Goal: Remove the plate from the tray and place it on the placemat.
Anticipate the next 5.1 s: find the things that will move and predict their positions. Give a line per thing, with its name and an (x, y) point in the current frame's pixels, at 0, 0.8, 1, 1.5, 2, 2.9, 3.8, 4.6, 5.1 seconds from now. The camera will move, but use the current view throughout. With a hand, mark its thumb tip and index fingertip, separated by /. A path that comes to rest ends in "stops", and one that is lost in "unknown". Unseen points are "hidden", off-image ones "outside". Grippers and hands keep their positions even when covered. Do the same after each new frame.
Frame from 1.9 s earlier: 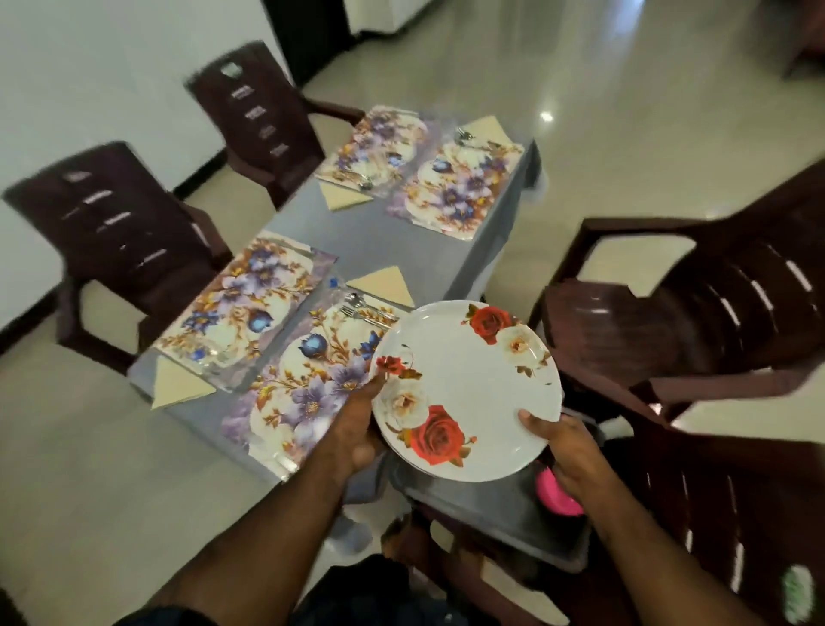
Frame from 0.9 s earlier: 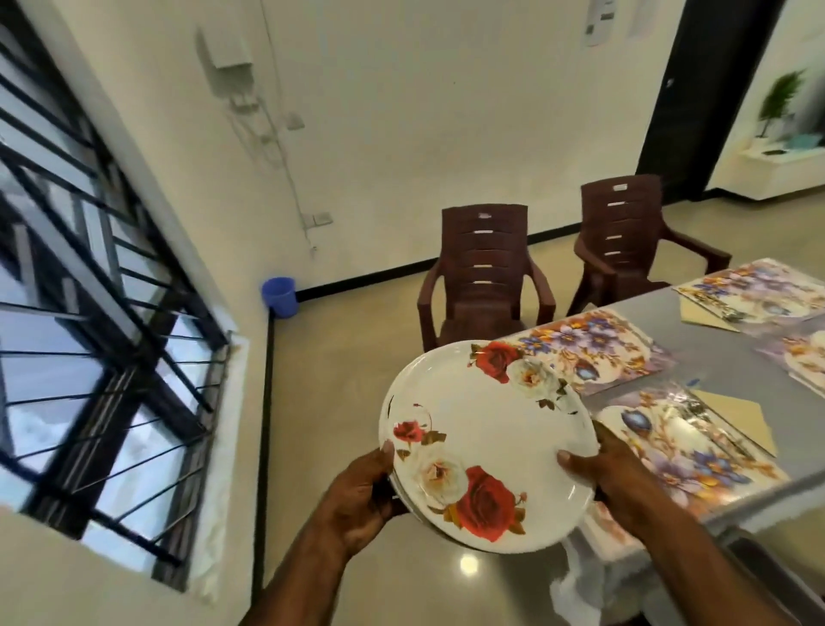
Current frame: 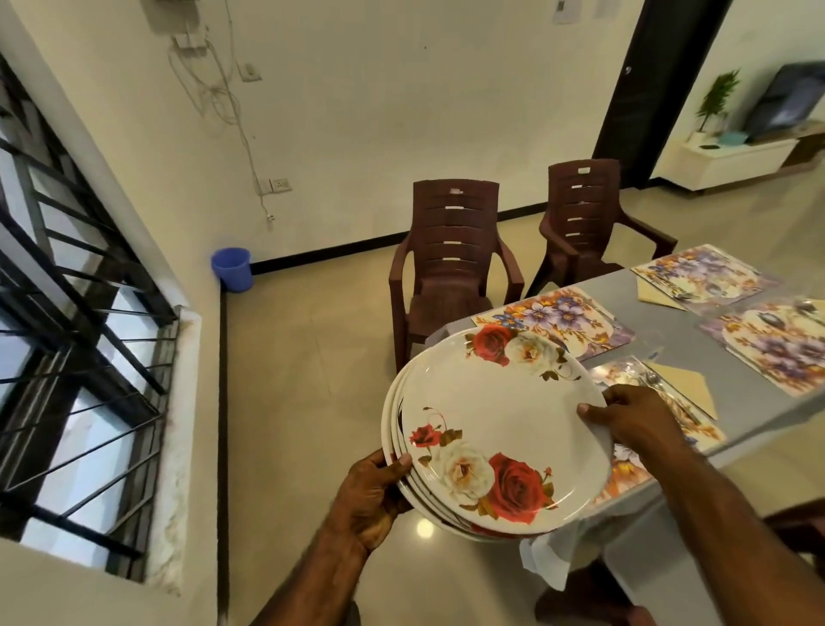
white plate with red roses: (505, 430) (608, 399) (656, 401) (655, 452) (602, 440) (603, 430) stops
white plate with pink flowers and black swirls: hidden (504, 382) (536, 354) (546, 330) (556, 307) (557, 300) (555, 296) (511, 272) (502, 265)
left hand: (412, 463)/(417, 455) (462, 416)/(464, 409) (484, 381)/(484, 375) (502, 355)/(493, 348) (512, 337)/(512, 330) (509, 327)/(509, 321) (511, 322)/(507, 317) (459, 296)/(461, 295) (439, 270)/(442, 271)
right hand: (575, 410)/(590, 407) (696, 440)/(703, 434) (726, 459)/(729, 452) (722, 504)/(725, 496) (670, 481)/(677, 496) (651, 470)/(686, 463) (653, 472)/(683, 460) (573, 284)/(570, 303) (556, 284)/(560, 282)

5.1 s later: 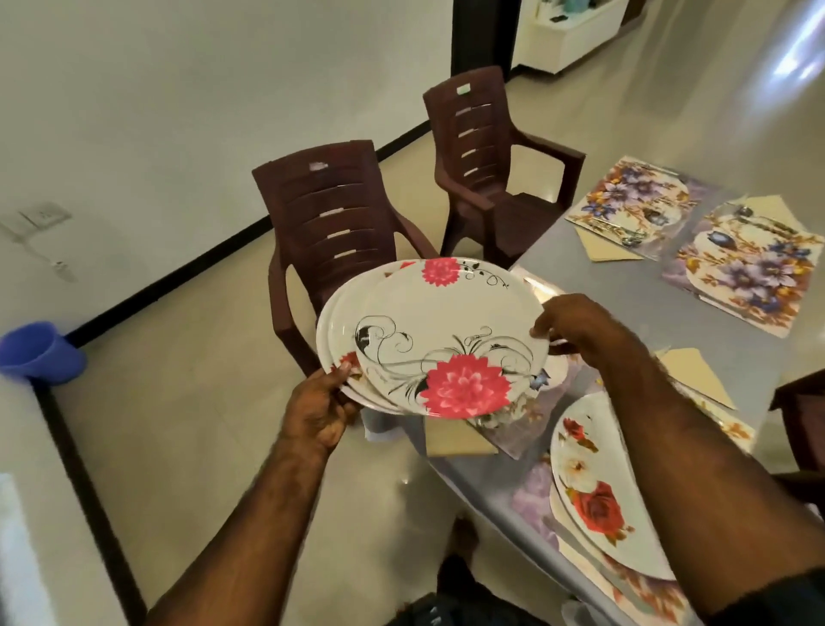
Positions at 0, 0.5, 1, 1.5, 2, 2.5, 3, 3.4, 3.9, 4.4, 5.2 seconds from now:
white plate with pink flowers and black swirls: (451, 338) (512, 297) (524, 335) (516, 340) (517, 334) (524, 336) (524, 329) (508, 318) hidden hidden hidden
white plate with red roses: hidden (389, 277) (399, 243) (401, 238) (402, 235) (423, 233) (418, 246) (357, 264) (187, 308) (152, 255) (218, 161)
white plate with red roses: hidden (378, 282) (388, 245) (391, 241) (392, 239) (413, 236) (408, 249) (347, 270) (126, 305) (69, 251) (144, 144)
left hand: (353, 371)/(357, 363) (354, 299)/(352, 296) (355, 254)/(356, 252) (354, 255)/(356, 249) (359, 259)/(358, 253) (378, 255)/(380, 249) (373, 264)/(372, 262) (301, 287)/(309, 280) (102, 332)/(112, 332) (60, 268)/(61, 269) (128, 150)/(129, 152)
right hand: (533, 332)/(535, 324) (570, 330)/(575, 330) (577, 377)/(584, 379) (549, 375)/(585, 361) (529, 378)/(576, 341) (535, 382)/(586, 347) (512, 331)/(551, 315) (418, 256)/(425, 268) (242, 302)/(242, 298) (198, 257)/(199, 255) (233, 167)/(243, 168)

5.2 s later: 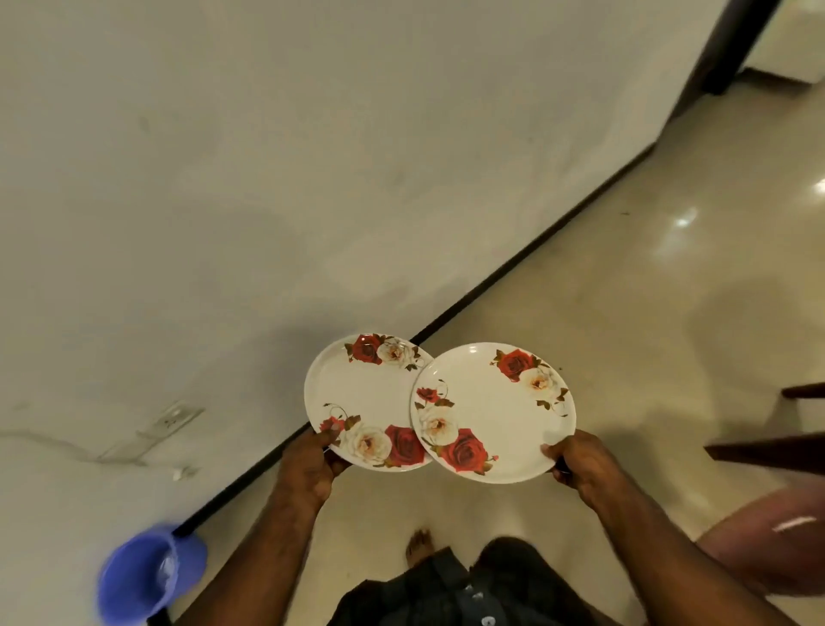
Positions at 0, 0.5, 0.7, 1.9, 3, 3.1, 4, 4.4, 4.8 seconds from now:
white plate with red roses: (492, 413) (600, 318) (637, 284) outside outside outside outside outside outside
white plate with red roses: (369, 401) (512, 246) (545, 206) outside outside outside hidden hidden hidden
left hand: (347, 429)/(343, 419) (491, 251)/(487, 249) (529, 208)/(524, 205) outside outside outside unknown
right hand: (544, 458)/(550, 442) (633, 345)/(641, 346) (672, 301)/(680, 303) outside outside outside outside outside outside

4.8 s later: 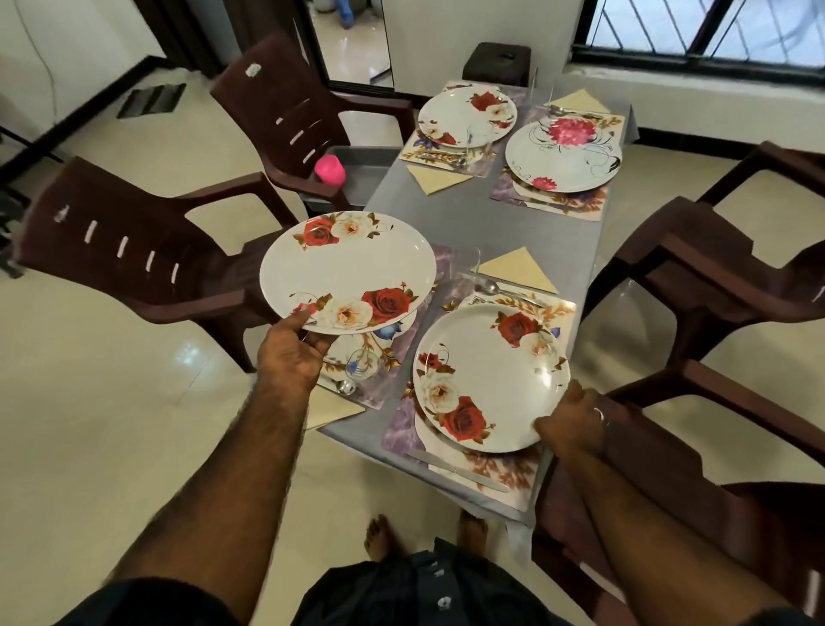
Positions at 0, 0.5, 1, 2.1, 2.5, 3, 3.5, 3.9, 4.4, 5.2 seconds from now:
white plate with red roses: (348, 272) (368, 263) (372, 257) (241, 287) (199, 283) (333, 287) (341, 277) stops
left hand: (321, 310)/(316, 305) (334, 302)/(330, 298) (334, 298)/(329, 293) (215, 333)/(222, 324) (168, 305)/(181, 306) (291, 307)/(300, 302) (313, 281)/(314, 275) (308, 303)/(315, 260) stops
right hand: (532, 425)/(570, 390) (502, 447)/(543, 376) (503, 443)/(534, 369) (334, 275)/(359, 251) (311, 284)/(316, 271) (396, 322)/(412, 318) (396, 328)/(422, 307) (390, 331)/(425, 284) (386, 337)/(428, 289) (391, 333)/(426, 283)

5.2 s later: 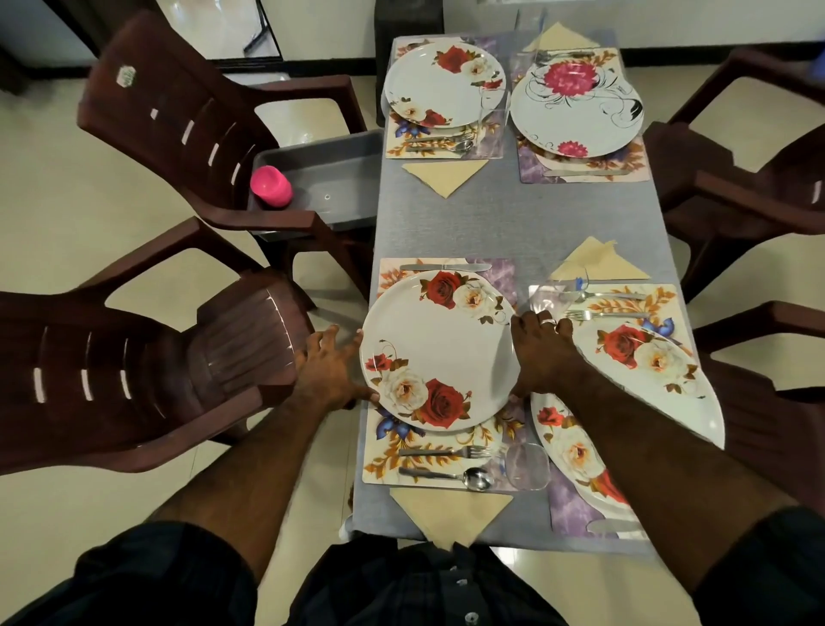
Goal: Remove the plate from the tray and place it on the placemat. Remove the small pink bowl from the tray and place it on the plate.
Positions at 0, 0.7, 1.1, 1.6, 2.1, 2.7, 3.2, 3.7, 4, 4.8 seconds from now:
white plate with red roses: (441, 350) (466, 353) stops
left hand: (385, 389)/(358, 327) (240, 475)/(203, 419) outside outside outside outside outside (6, 12)/(6, 14) outside outside
right hand: (506, 395)/(515, 316) (302, 444)/(297, 374) (138, 559)/(155, 518) outside outside outside outside (70, 89)/(75, 96) (136, 42)/(146, 54) (273, 18)/(274, 25)

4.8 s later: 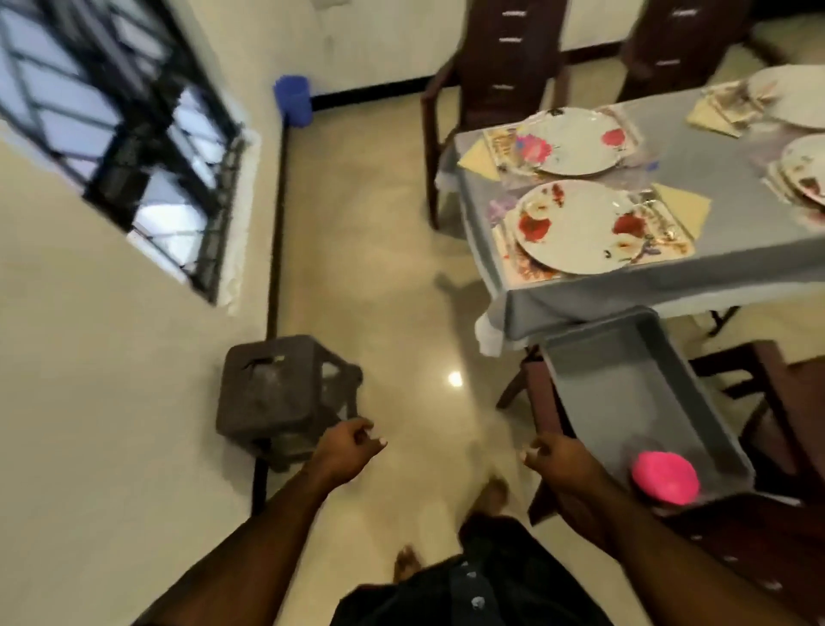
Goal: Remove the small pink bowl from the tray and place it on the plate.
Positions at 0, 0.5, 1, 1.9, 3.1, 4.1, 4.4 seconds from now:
stack of small pink bowls: (665, 478) (665, 478) (665, 478) (682, 447) (660, 362) (431, 142) (412, 125)
left hand: (388, 443)/(374, 436) (563, 373)/(551, 354) (640, 400)/(645, 386) (651, 421)/(694, 419) (631, 365)/(663, 337) (423, 171)/(419, 125) (404, 161)/(401, 118)
right hand: (524, 461)/(532, 458) (617, 427)/(642, 430) (652, 451)/(676, 488) (669, 461)/(689, 467) (665, 378)/(680, 373) (451, 128)/(462, 121) (441, 110)/(442, 108)

